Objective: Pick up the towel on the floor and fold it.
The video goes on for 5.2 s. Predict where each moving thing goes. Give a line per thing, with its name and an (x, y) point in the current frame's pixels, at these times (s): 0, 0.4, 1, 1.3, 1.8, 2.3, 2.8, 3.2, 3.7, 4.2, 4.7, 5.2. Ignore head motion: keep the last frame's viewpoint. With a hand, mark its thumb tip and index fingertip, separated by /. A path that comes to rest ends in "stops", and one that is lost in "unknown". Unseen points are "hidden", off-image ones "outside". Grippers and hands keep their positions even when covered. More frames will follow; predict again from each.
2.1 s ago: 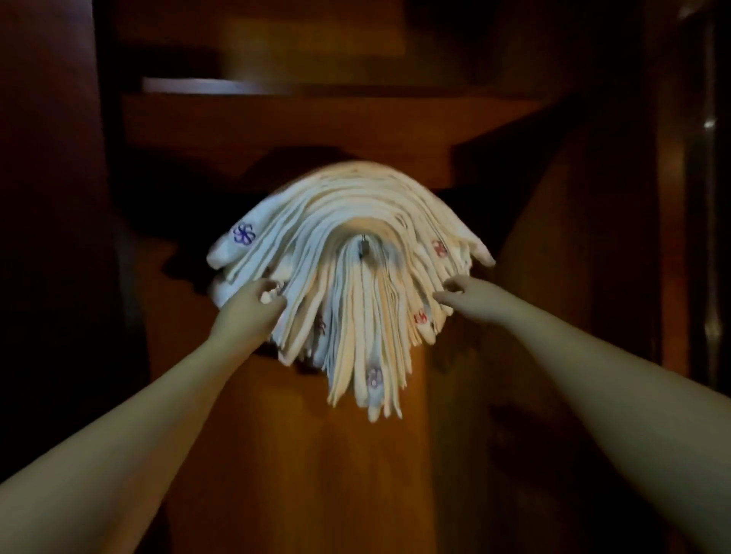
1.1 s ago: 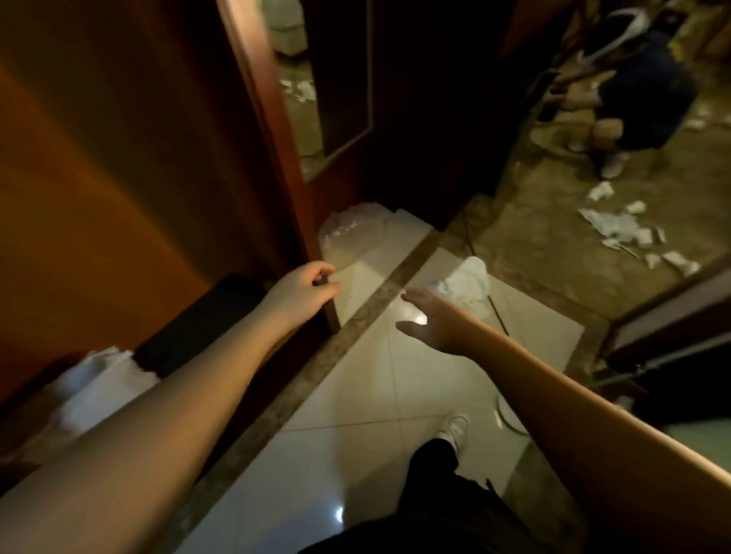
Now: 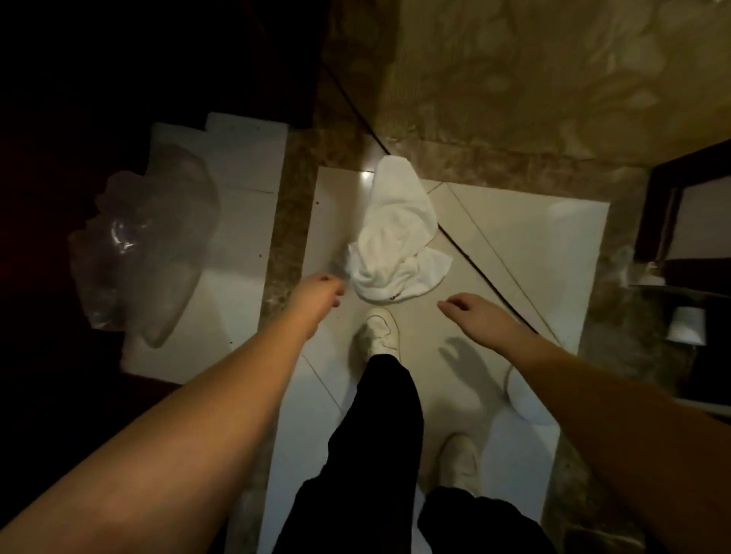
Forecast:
white towel with red flower emblem: (396, 236) (396, 236) (370, 250) (366, 237) (329, 290) hidden hidden hidden hidden hidden hidden hidden
left hand: (342, 289)/(345, 292) (367, 254)/(366, 264) (362, 248)/(360, 238) (348, 253)/(354, 234) (65, 241)/(76, 169) unknown
right hand: (437, 302)/(445, 305) (387, 246)/(390, 260) (419, 203)/(405, 228) (346, 139)/(332, 145) (128, 154)/(171, 194) unknown

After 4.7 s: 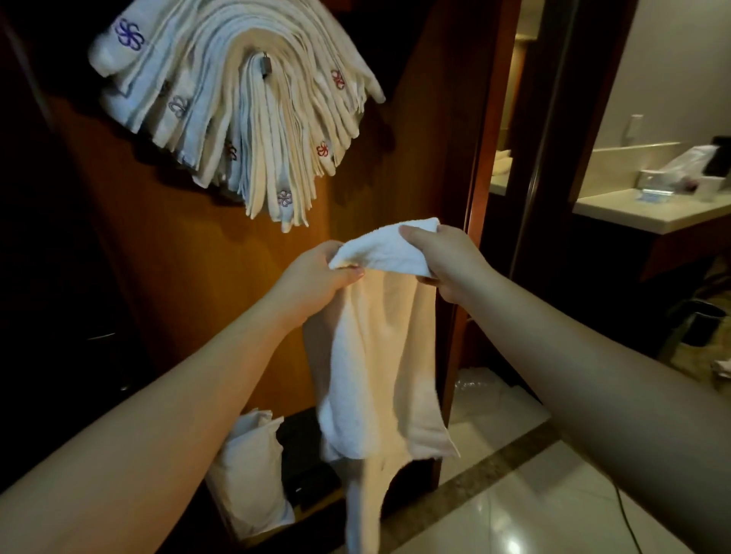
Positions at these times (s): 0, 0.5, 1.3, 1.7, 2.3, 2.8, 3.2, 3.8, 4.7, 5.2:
white towel with red flower emblem: (377, 360) (372, 365) (397, 349) (389, 374) (403, 415) (391, 419) (382, 457) (383, 486) (416, 441) (440, 419)
left hand: (359, 267)/(362, 252) (360, 260)/(358, 248) (283, 304)/(282, 297) (326, 295)/(325, 295) (297, 322)/(299, 323) (300, 341)/(301, 341) (361, 352)/(364, 352) (362, 352)/(380, 358) (366, 366)/(365, 376) (355, 332)/(346, 298)
right hand: (402, 228)/(409, 231) (396, 248)/(395, 219) (473, 176)/(452, 200) (507, 208)/(500, 235) (514, 257)/(500, 278) (490, 302)/(475, 320) (401, 345)/(385, 355) (383, 357)/(361, 348) (450, 301)/(430, 299) (491, 287)/(465, 289)

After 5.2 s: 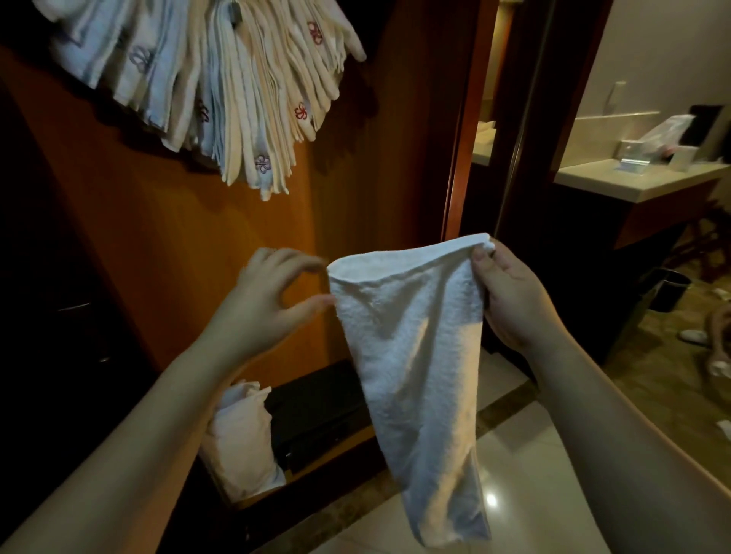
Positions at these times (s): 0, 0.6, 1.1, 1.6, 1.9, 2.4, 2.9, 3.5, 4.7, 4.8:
white towel with red flower emblem: (420, 371) (446, 365) (430, 366) (417, 400) (385, 425) (390, 395) (392, 401) (407, 376) (381, 314) (388, 323)
left hand: (336, 291)/(327, 259) (388, 295)/(386, 268) (362, 233)/(380, 228) (357, 273)/(372, 271) (348, 323)/(361, 322) (388, 385)/(391, 359) (335, 341)/(382, 345) (407, 324)/(411, 311) (361, 191)/(353, 189) (365, 191)/(353, 189)
right hand: (471, 241)/(446, 247) (502, 225)/(474, 230) (539, 211)/(513, 214) (474, 300)/(446, 300) (444, 326)/(431, 333) (392, 374)/(366, 366) (413, 331)/(388, 341) (442, 231)/(394, 257) (410, 324)/(402, 311) (405, 340)/(390, 338)

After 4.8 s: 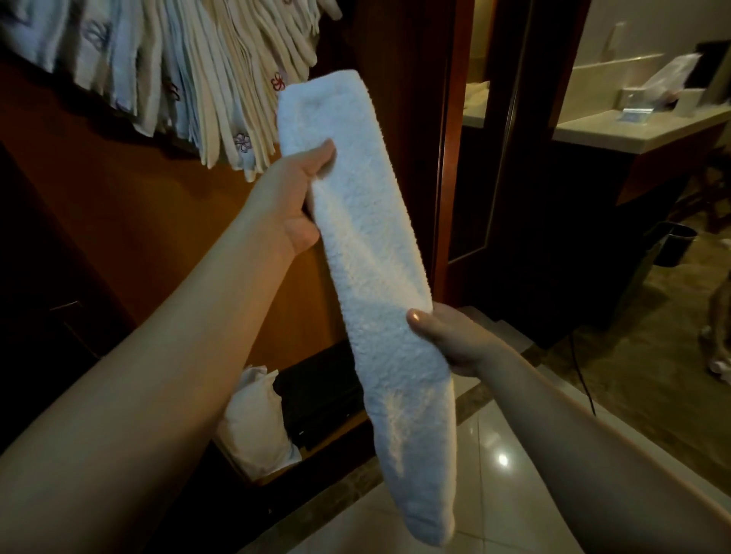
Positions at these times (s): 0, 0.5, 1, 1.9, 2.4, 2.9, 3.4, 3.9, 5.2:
white towel with red flower emblem: (379, 297) (393, 330) (404, 286) (425, 203) (381, 200) (369, 239) (377, 243) (392, 230) (250, 60)
left hand: (343, 158)/(331, 158) (351, 195)/(330, 209) (350, 238)/(361, 246) (322, 326)/(322, 327) (216, 251)/(213, 233) (212, 294)/(206, 290) (203, 301)/(200, 306) (249, 338)/(242, 335) (169, 126)/(195, 128)
right hand: (397, 313)/(385, 313) (411, 328)/(383, 336) (429, 212)/(403, 227) (493, 135)/(482, 157) (503, 150)/(493, 192) (477, 189)/(462, 202) (484, 214)/(456, 211) (474, 195)/(453, 195) (277, 3)/(297, 37)

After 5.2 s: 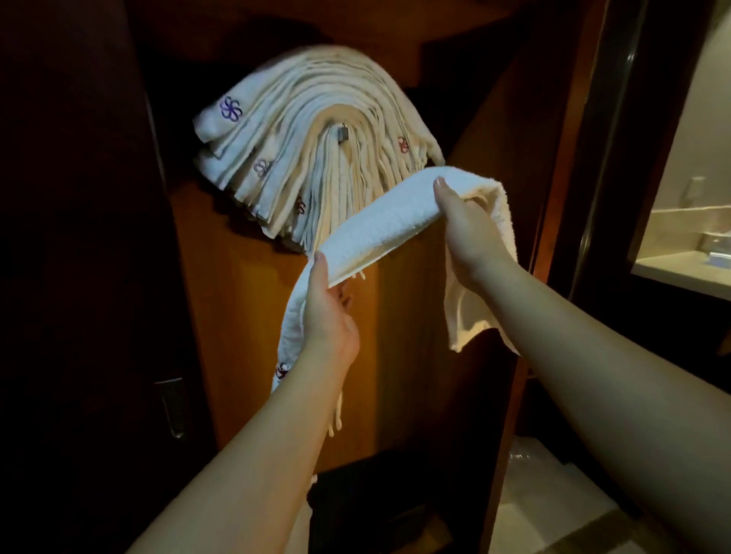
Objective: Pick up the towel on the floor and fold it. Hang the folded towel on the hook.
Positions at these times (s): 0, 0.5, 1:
white towel with red flower emblem: (400, 211) (364, 133) (336, 32)
left hand: (322, 253)/(338, 255) (294, 123)/(297, 135) (269, 2)/(278, 48)
right hand: (438, 179)/(436, 195) (447, 107)/(436, 133) (412, 11)/(407, 22)

